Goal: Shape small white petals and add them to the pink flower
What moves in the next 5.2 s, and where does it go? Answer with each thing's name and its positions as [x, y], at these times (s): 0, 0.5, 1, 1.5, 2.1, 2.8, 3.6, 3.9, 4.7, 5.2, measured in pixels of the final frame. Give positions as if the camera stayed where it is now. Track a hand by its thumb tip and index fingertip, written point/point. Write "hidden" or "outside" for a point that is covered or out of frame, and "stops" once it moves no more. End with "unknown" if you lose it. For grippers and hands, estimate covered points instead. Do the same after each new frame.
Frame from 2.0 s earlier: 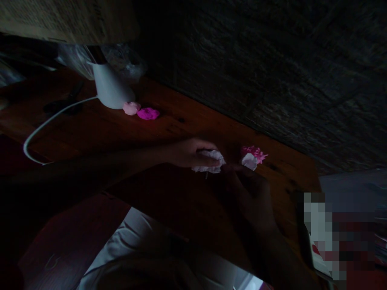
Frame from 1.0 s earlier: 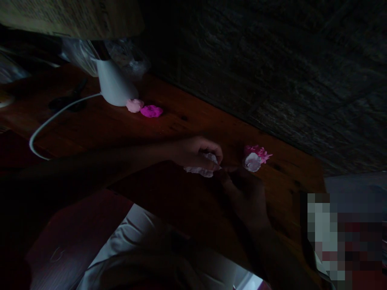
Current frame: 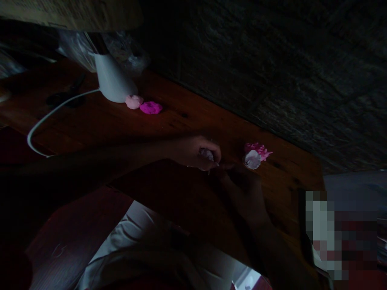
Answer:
white clay lump: [206, 156] [201, 147] hidden hidden hidden hidden hidden hidden hidden hidden
left hand: [217, 169]/[215, 166] [207, 153]/[209, 155] [212, 155]/[217, 157] [210, 153]/[216, 157] [212, 157]/[213, 161] [215, 161]/[218, 163] [217, 173]/[222, 173] [219, 169]/[222, 170] [219, 164]/[220, 168] [219, 164]/[217, 168]

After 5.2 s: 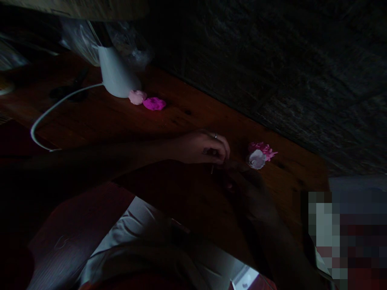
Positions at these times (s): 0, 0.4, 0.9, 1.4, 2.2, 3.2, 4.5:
left hand: [223, 163]/[221, 167] [222, 163]/[224, 165] [223, 162]/[223, 164] [222, 162]/[222, 164] [222, 164]/[228, 165] [223, 167]/[229, 168] [224, 167]/[227, 164]

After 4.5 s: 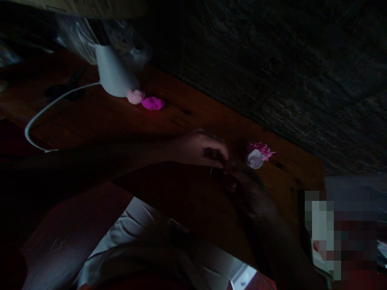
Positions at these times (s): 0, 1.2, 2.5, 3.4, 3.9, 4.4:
left hand: [222, 167]/[226, 164] [219, 158]/[223, 161] stops
right hand: [226, 165]/[225, 172] [228, 163]/[223, 175] [223, 171]/[222, 179] [226, 165]/[223, 170] [223, 168]/[222, 163] [223, 166]/[220, 165]

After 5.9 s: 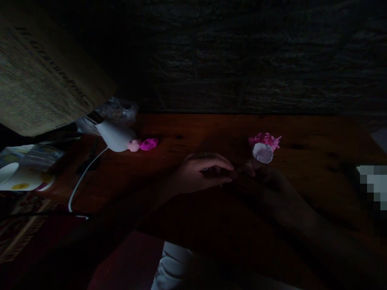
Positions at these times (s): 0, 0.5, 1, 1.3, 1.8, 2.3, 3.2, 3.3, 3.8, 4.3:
left hand: [231, 182]/[234, 174] [230, 180]/[230, 170] [228, 177]/[228, 169] [227, 178]/[229, 170] [228, 176]/[229, 170] [228, 176]/[230, 173] [230, 178]/[231, 172] [230, 177]/[231, 171] [230, 176]/[232, 174] [229, 170]/[233, 166]
right hand: [229, 176]/[246, 181] [230, 172]/[228, 168] [233, 172]/[230, 164] [231, 173]/[228, 162] [231, 170]/[228, 163] [232, 172]/[231, 162] [230, 172]/[231, 169] [231, 172]/[231, 167] stops

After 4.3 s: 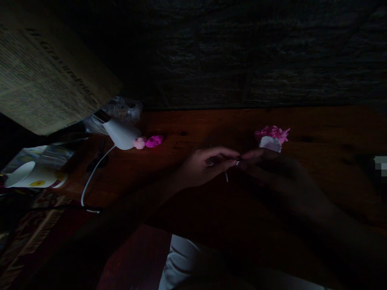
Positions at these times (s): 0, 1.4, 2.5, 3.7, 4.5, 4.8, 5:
left hand: [236, 164]/[239, 160] [235, 157]/[230, 160] [241, 162]/[243, 170] [237, 162]/[236, 158] stops
right hand: [240, 164]/[239, 160] [238, 164]/[240, 166] [241, 169]/[237, 165] [241, 171]/[235, 172] [240, 168]/[236, 166] [241, 165]/[238, 167] [241, 166]/[238, 171]

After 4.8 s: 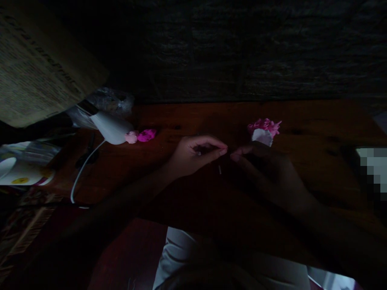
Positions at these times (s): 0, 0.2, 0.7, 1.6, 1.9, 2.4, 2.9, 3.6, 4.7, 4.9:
left hand: [227, 154]/[226, 151] [228, 154]/[225, 151] [231, 159]/[231, 154] [231, 159]/[231, 151] [229, 156]/[229, 153] [231, 157]/[231, 156] [230, 157]/[232, 156] [221, 155]/[215, 159] [224, 163]/[227, 163] [225, 169]/[226, 168]

